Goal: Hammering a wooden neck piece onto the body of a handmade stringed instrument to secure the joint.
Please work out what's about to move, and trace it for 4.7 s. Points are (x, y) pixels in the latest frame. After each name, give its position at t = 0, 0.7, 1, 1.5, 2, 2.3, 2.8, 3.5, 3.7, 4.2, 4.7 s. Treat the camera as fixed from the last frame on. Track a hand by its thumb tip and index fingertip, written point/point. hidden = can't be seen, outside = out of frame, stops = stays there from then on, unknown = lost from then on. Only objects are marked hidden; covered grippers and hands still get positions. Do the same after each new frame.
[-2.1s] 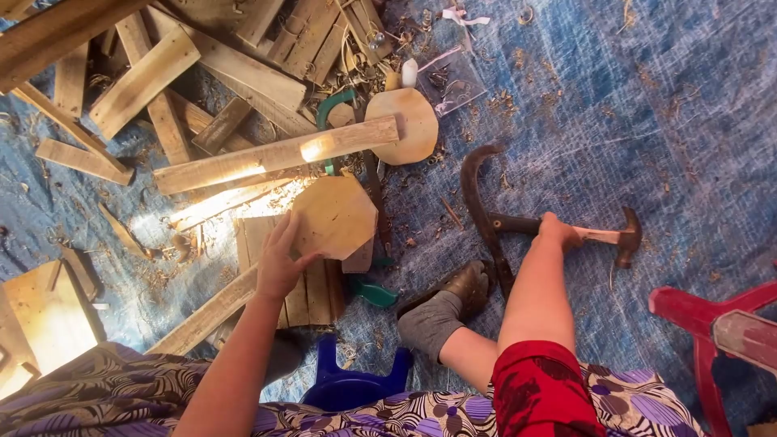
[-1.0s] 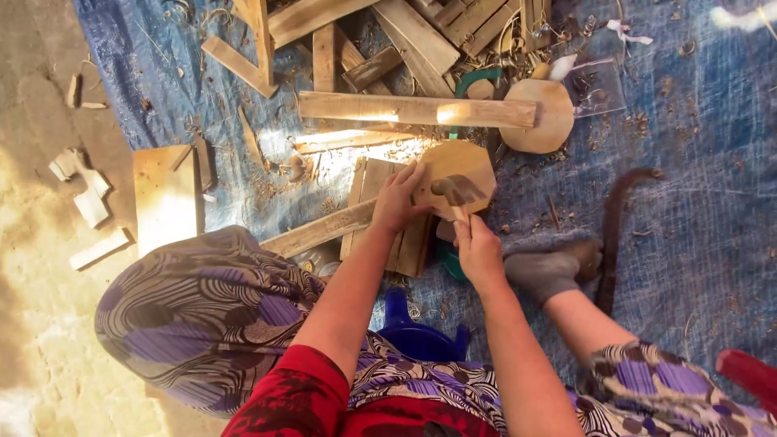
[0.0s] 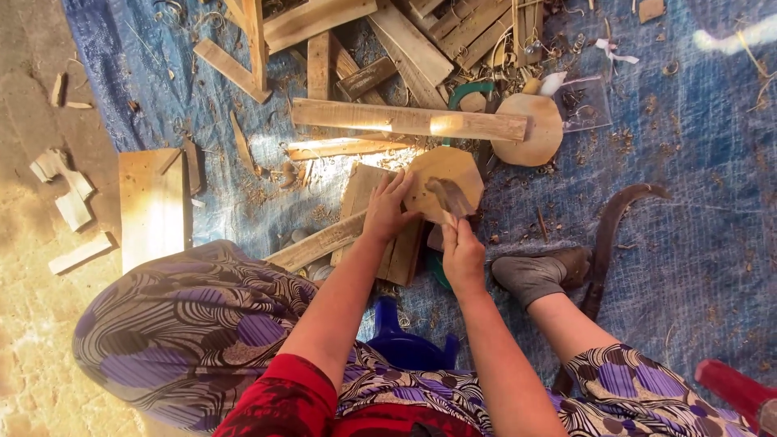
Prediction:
claw hammer with black grip: (454, 226) (472, 240) (445, 221) (449, 218) (441, 221) (463, 239) (448, 218) (452, 216) (458, 209) (457, 206) (450, 204)
left hand: (424, 216)/(412, 172) (420, 213)/(410, 172) (419, 212)/(410, 171) (420, 214)/(410, 172) (419, 216)/(409, 171) (420, 217)/(409, 170) (387, 233)/(366, 207) (402, 224)/(393, 188) stops
right hand: (447, 225)/(449, 231) (459, 229)/(464, 211) (430, 226)/(439, 224) (439, 226)/(446, 224) (430, 227)/(438, 226) (447, 231)/(448, 218) (435, 217)/(443, 219) (444, 214)/(451, 219) (449, 208)/(457, 212) (450, 206)/(459, 210) (444, 205)/(452, 210)

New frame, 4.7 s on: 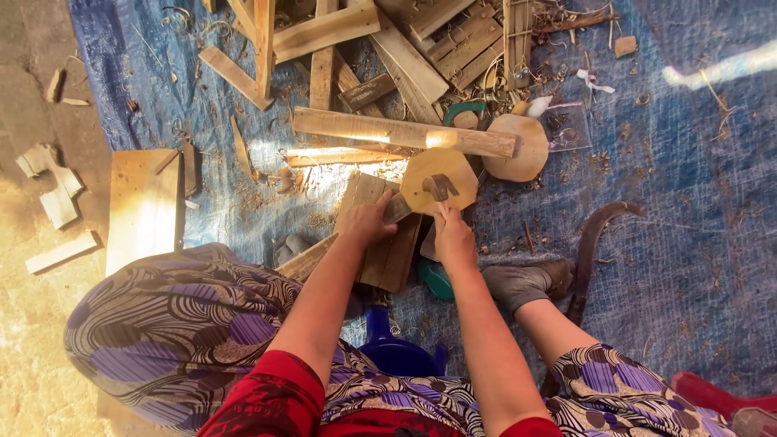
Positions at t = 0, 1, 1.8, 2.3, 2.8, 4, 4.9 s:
claw hammer with black grip: (444, 214) (435, 218) (471, 214) (468, 213) (477, 208) (496, 250) (499, 257)
left hand: (399, 230)/(391, 194) (402, 229)/(389, 193) (398, 229)/(388, 193) (400, 231)/(390, 194) (399, 229)/(388, 192) (390, 220)/(386, 206) (381, 214)/(395, 192)
right hand: (438, 214)/(445, 219) (424, 219)/(437, 220) (457, 203)/(465, 186) (456, 202)/(461, 186) (464, 203)/(474, 193) (505, 218)/(503, 224) (507, 222)/(507, 225)

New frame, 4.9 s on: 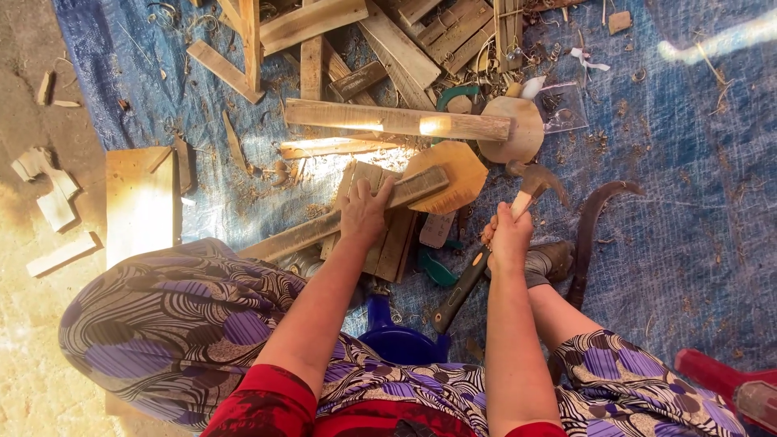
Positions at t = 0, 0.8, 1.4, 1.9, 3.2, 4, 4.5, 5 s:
claw hammer with black grip: (498, 240) (458, 236) (453, 212) (431, 217) (448, 212) (471, 241) stops
plain wooden neck with octagonal plate: (354, 214) (358, 221) (355, 213) (352, 208) (351, 210) (395, 129) (419, 123) (420, 125)
left hand: (377, 203)/(390, 180) (396, 211)/(385, 179) (333, 228)/(330, 215) (329, 217)/(324, 213) (326, 213)/(323, 207) (368, 136)/(373, 124) (386, 125)/(400, 115) (383, 133)/(395, 114)
right hand: (504, 205)/(505, 208) (452, 209)/(453, 219) (444, 208)/(449, 218) (422, 218)/(432, 221) (434, 208)/(442, 207) (455, 245)/(470, 238) (482, 316)/(483, 300) (459, 321)/(460, 299)

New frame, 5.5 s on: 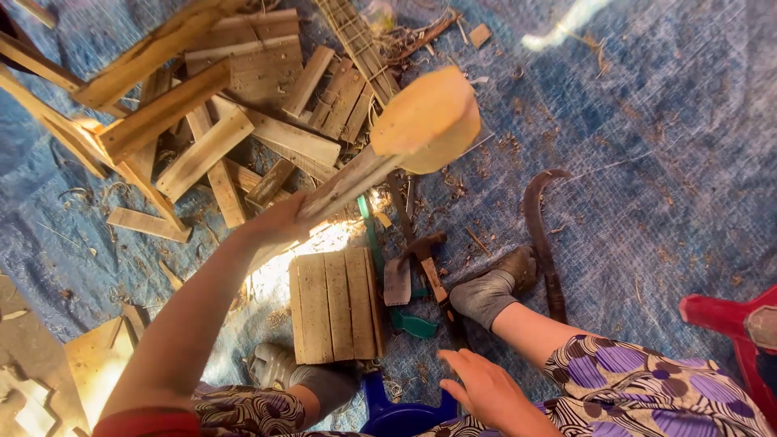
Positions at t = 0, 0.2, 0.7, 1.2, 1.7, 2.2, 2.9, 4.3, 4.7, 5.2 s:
plain wooden neck with octagonal plate: (336, 191) (339, 196) (370, 270) (423, 274) (417, 299) (411, 327) (415, 323) (371, 302) (351, 323) (343, 307)
fretted wooden neck with rounded plate: (345, 200) (351, 216) (375, 295) (421, 301) (426, 355) (424, 369) (422, 370) (387, 379) outside (300, 382)
left hand: (314, 229)/(320, 206) (313, 263)/(317, 223) (331, 304)/(314, 274) (332, 351)/(353, 307) (358, 352)/(352, 291) (345, 359)/(350, 292) (349, 363)/(354, 304) (357, 378)/(356, 331) (323, 407)/(344, 375) (282, 382)/(325, 335)
right hand: (442, 383)/(437, 356) (411, 350)/(425, 297) (364, 284)/(375, 257) (395, 315)/(374, 283) (423, 317)/(428, 281) (432, 378)/(413, 298) (444, 405)/(409, 292) (435, 297)/(419, 263) (413, 349)/(389, 290) (460, 320)/(443, 332)

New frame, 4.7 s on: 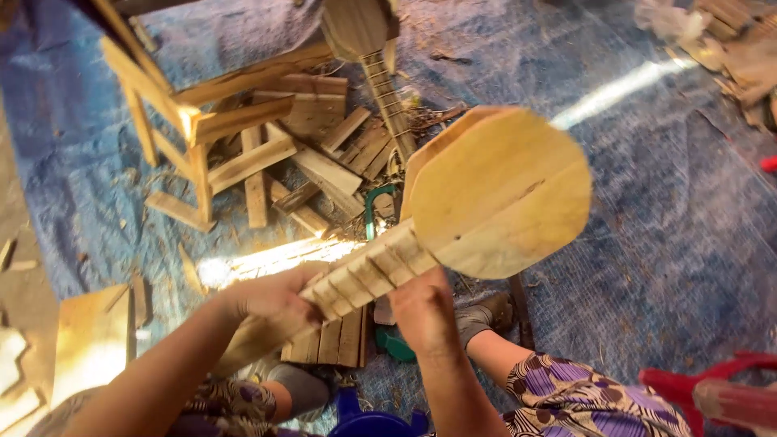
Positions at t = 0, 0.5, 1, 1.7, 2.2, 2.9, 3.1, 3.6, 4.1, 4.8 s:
plain wooden neck with octagonal plate: (370, 257) (364, 251) (357, 244) (320, 242) (310, 243) (322, 251) (324, 274) (323, 302) (326, 284) (332, 252)
fretted wooden neck with rounded plate: (376, 269) (353, 259) (372, 258) (336, 242) (311, 231) (331, 260) (330, 279) (328, 295) (325, 279) (327, 237)
left hand: (333, 325)/(349, 314) (297, 312)/(335, 291) (309, 305)/(329, 281) (273, 236)/(286, 212) (271, 234)/(293, 213) (304, 285)/(310, 259) (313, 299)/(316, 283) (311, 316)/(314, 303) (308, 292)/(308, 291) (295, 268)/(308, 266)
right hand: (417, 270)/(404, 234) (451, 269)/(438, 273) (460, 267)/(444, 257) (525, 243)/(477, 221) (478, 238)/(474, 219) (446, 245)/(441, 241) (425, 264)/(427, 261) (406, 294)/(413, 292) stops

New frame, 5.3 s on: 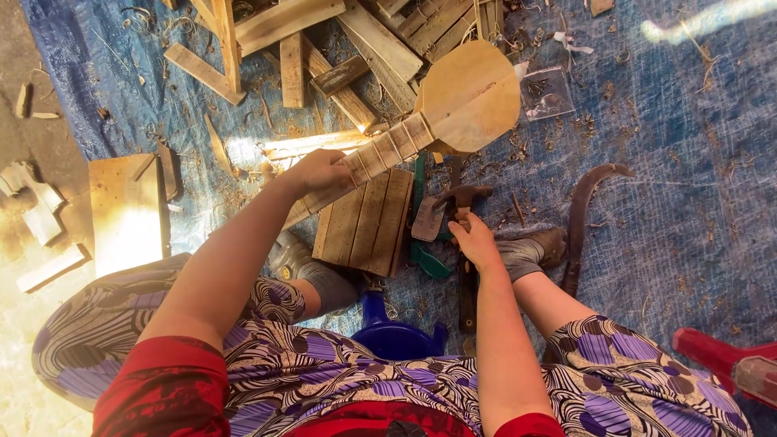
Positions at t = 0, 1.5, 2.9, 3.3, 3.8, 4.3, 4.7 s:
claw hammer with black grip: (466, 248) (463, 268) stops
plain wooden neck with octagonal plate: (376, 166) (356, 199) stops
fretted wooden neck with rounded plate: (374, 158) (359, 203) stops
left hand: (353, 173)/(353, 163) (356, 190)/(336, 195) (376, 197)/(380, 184) (376, 197)/(379, 186) (375, 198)/(379, 188) (371, 203)/(378, 184) (370, 209)/(376, 187)
right hand: (451, 220)/(458, 214) (459, 204)/(461, 206) (455, 209)/(460, 213) (467, 199)/(480, 195) (474, 194)/(485, 184) (471, 186)/(482, 176) (479, 183)/(483, 178)

